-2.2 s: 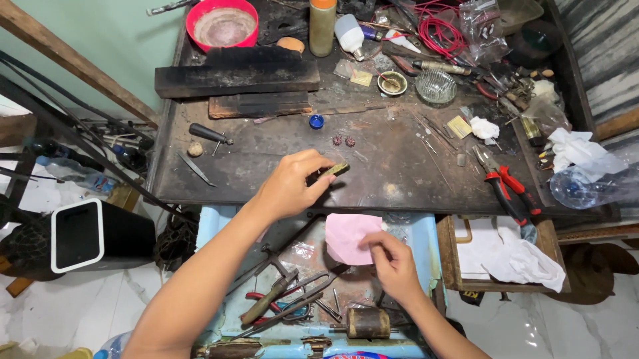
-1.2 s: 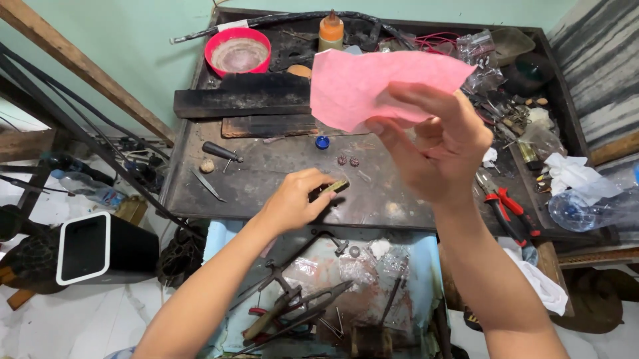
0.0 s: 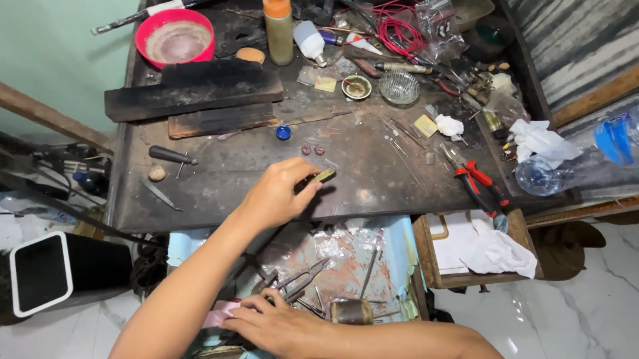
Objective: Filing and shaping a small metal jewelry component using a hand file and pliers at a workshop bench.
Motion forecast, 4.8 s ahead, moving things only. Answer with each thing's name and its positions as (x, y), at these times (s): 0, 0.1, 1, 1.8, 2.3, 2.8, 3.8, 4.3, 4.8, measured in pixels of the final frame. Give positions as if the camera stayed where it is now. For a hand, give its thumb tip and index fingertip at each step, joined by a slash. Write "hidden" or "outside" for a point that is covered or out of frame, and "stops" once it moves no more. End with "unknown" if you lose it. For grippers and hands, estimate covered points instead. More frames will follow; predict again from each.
pink paper square: (221, 314) (221, 310) (357, 247) (374, 247) (373, 247) (364, 233) (369, 231) stops
small olive-green brush: (323, 177) (319, 174) (347, 203) (353, 233) (344, 225) (339, 207) (379, 186) (380, 190) (375, 194)
left hand: (317, 184)/(320, 175) (316, 181)/(318, 172) (343, 207)/(342, 210) (350, 239)/(356, 229) (342, 232)/(343, 223) (338, 218)/(333, 211) (362, 186)/(364, 191) (363, 194)/(364, 194) (356, 210)/(359, 203)
right hand: (266, 336)/(226, 326) (282, 341)/(227, 320) (373, 255)/(375, 241) (395, 267)/(378, 246) (377, 251)/(378, 237) (373, 230)/(385, 219) (387, 224)/(394, 218) stops

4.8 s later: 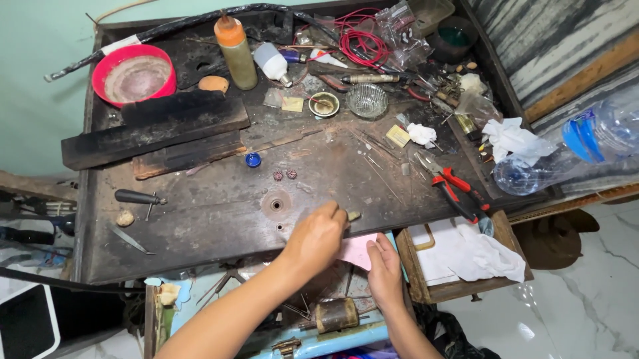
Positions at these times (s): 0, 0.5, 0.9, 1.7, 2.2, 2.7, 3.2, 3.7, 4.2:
small olive-green brush: (352, 215) (357, 215) (358, 229) (355, 224) (360, 229) (342, 184) (367, 230) (366, 229) hidden
left hand: (334, 233)/(336, 226) (337, 227)/(340, 224) (344, 234)/(342, 234) (353, 235)/(344, 235) (350, 246)/(347, 243) (335, 190)/(328, 197) (350, 240)/(351, 241) (343, 238)/(349, 234) (356, 221)/(369, 196)
right hand: (371, 244)/(380, 233) (373, 245)/(380, 234) (374, 244)/(378, 233) (375, 245)/(378, 234) (376, 245)/(363, 239) (376, 247)/(374, 233) (374, 246)/(362, 237) stops

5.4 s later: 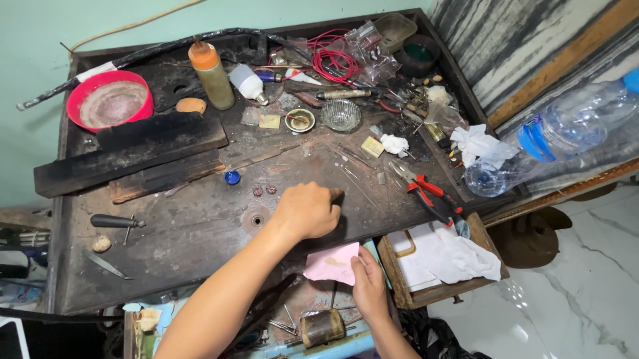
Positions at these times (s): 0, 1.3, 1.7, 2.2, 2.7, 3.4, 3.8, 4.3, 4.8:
pink paper square: (332, 263) (264, 251) (252, 232) (250, 235) (257, 232) (258, 253) (256, 244) stops
left hand: (336, 205)/(325, 206) (248, 248)/(249, 239) (231, 231)/(232, 225) (230, 240)/(227, 226) (237, 243)/(235, 228) (236, 244)/(246, 243) (236, 243)/(235, 246) stops
right hand: (355, 257)/(352, 245) (283, 238)/(274, 231) (268, 236)/(274, 208) (267, 245)/(280, 212) (267, 247)/(278, 211) (270, 263)/(271, 218) (276, 244)/(279, 217) (274, 244)/(278, 239) (275, 242)/(279, 229)

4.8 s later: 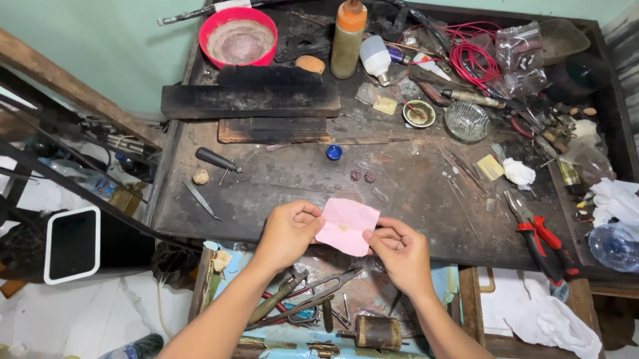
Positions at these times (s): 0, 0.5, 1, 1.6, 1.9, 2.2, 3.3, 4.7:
pink paper square: (346, 226) (351, 230) (347, 223) (346, 222) (339, 217) (327, 208) (310, 202) (311, 200)
left hand: (323, 220)/(322, 220) (340, 223)/(342, 218) (328, 221)/(329, 213) (324, 220)/(322, 209) (313, 216)/(318, 206) (300, 208)/(305, 203) (283, 185)/(281, 177) (282, 180)/(284, 178)
right hand: (366, 236)/(371, 223) (357, 237)/(360, 223) (368, 228)/(377, 211) (369, 227)/(373, 220) (372, 219)/(372, 216) (381, 227)/(383, 225) (481, 245)/(476, 270) (460, 186)/(463, 179)

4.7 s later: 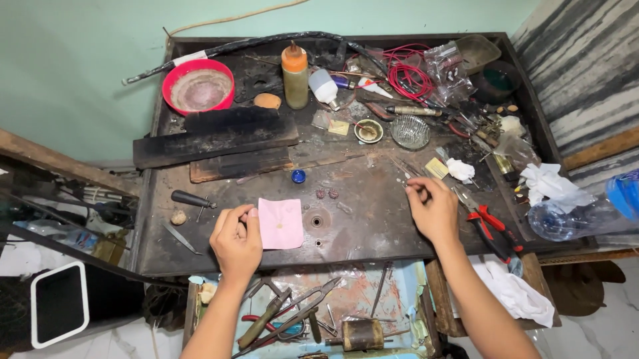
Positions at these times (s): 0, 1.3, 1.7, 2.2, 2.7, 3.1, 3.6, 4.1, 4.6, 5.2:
dark metal shears: (305, 305) (305, 305) (305, 305) (287, 311) (316, 290) (349, 280) (359, 276) stops
small wooden-handled hammer: (262, 321) (262, 321) (256, 314) (269, 302) (263, 309) (258, 315) stops
tiny metal wire piece: (402, 182) (376, 220) (387, 218) (383, 225) (375, 231) stops
left hand: (249, 211)/(251, 209) (277, 334)/(279, 319) (273, 332)/(278, 326) (261, 338)/(249, 320) (299, 319)/(293, 302) (347, 306)/(341, 317) (358, 303)/(336, 306) stops
right hand: (409, 190)/(410, 184) (382, 224)/(378, 219) (393, 221)/(390, 217) (385, 229)/(383, 221) (378, 237)/(376, 228) (380, 236)/(377, 231) (380, 236)/(378, 232) (381, 236)/(377, 234) stops

